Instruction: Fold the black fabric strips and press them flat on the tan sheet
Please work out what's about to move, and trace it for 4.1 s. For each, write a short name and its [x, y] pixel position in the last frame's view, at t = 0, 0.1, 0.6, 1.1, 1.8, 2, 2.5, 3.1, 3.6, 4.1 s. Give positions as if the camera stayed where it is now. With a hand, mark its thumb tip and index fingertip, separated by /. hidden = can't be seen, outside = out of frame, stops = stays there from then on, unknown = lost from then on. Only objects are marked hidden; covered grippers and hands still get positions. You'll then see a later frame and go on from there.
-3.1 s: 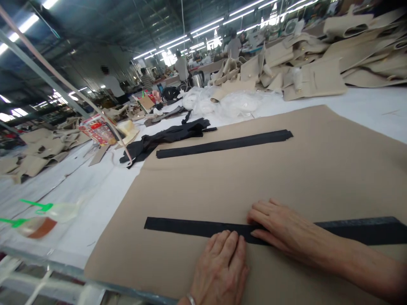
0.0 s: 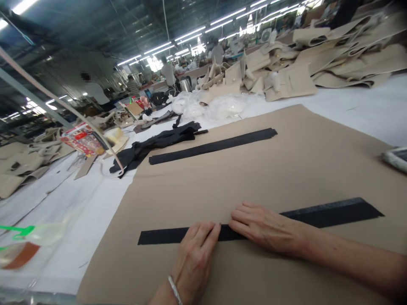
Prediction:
black fabric strip: [254, 227] [255, 228] [250, 229] [249, 229] [254, 229] [254, 229] [263, 228] [260, 232] [262, 230] [268, 229]
left hand: [214, 241]/[229, 226] [218, 242]/[233, 228] [219, 242]/[234, 224] [217, 244]/[242, 224] [227, 241]/[249, 228] [231, 242]/[254, 224] [233, 237]/[265, 224] [296, 238]/[311, 233] [300, 237]/[327, 224] [310, 235]/[327, 232]
right hand: [247, 228]/[250, 235] [246, 227]/[251, 235] [260, 230]/[263, 236] [270, 232]/[269, 235] [292, 232]/[285, 233] [297, 232]/[288, 232] [323, 233]/[312, 233] [335, 233]/[337, 238] [364, 234]/[364, 238] [385, 233]/[374, 235]

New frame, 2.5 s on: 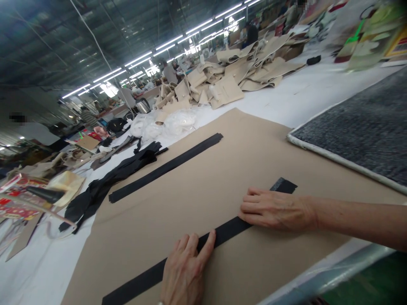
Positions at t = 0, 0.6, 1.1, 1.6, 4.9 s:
black fabric strip: [219, 235] [218, 241] [221, 239] [227, 235] [161, 177]
left hand: [198, 257]/[222, 230] [246, 232]/[257, 222] [249, 229]/[265, 209] [256, 225]/[268, 215] [125, 201]/[124, 204]
right hand: [260, 220]/[255, 222] [268, 216]/[272, 220] [285, 208]/[287, 211] [294, 203]/[292, 206] [213, 147]/[217, 150]

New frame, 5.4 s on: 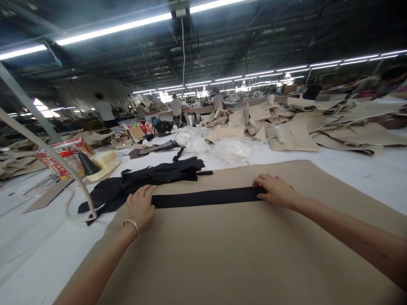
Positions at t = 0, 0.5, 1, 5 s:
black fabric strip: [207, 199] [233, 184] stops
right hand: [268, 195]/[263, 189] [366, 286]/[347, 271] unknown

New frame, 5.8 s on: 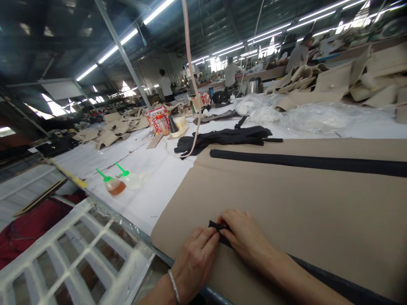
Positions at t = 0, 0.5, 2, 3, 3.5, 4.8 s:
black fabric strip: [305, 269] [296, 267] [288, 263] [316, 278] [326, 282] [364, 300]
left hand: [222, 248]/[233, 236] [218, 246]/[225, 233] [213, 241]/[222, 231] [215, 240]/[233, 231] [216, 240]/[238, 231] [243, 248]/[265, 239]
right hand: [235, 230]/[229, 230] [235, 229]/[226, 231] [234, 238]/[221, 230] [248, 242]/[241, 242] [267, 248]/[252, 246] [301, 270]/[289, 267]

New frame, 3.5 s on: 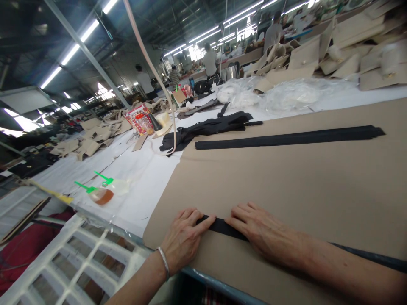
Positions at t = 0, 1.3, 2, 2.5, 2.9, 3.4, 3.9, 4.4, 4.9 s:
black fabric strip: [302, 247] [331, 256] [341, 259] [384, 267] [398, 271] [399, 270] [386, 271] [398, 275] [388, 272]
left hand: [205, 230]/[225, 218] [228, 233]/[247, 220] [220, 233]/[236, 222] [263, 249]/[280, 233] [260, 250]/[287, 235] [296, 258]/[323, 243] [325, 271]/[356, 256] [318, 266]/[370, 260] [398, 295]/outside
right hand: [252, 228]/[238, 229] [281, 241]/[271, 241] [285, 244]/[276, 243] [305, 248]/[301, 252] [339, 258]/[340, 268] [368, 267]/[367, 276] outside outside outside

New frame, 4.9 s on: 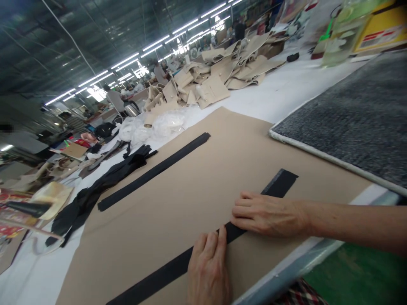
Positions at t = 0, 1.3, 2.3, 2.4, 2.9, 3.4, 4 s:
black fabric strip: [213, 243] [223, 233] [224, 234] [224, 234] [190, 262] [120, 295] [116, 292]
left hand: [223, 253]/[233, 227] [229, 242]/[246, 220] [232, 240]/[248, 221] [232, 241]/[248, 221] [204, 270]/[205, 245] [125, 299]/[133, 272] [211, 260]/[218, 262]
right hand: [249, 226]/[247, 227] [309, 191]/[298, 195] [297, 217]/[273, 197] [287, 240]/[265, 208] [280, 242]/[259, 220] [229, 273]/[208, 260] [247, 266]/[224, 265]

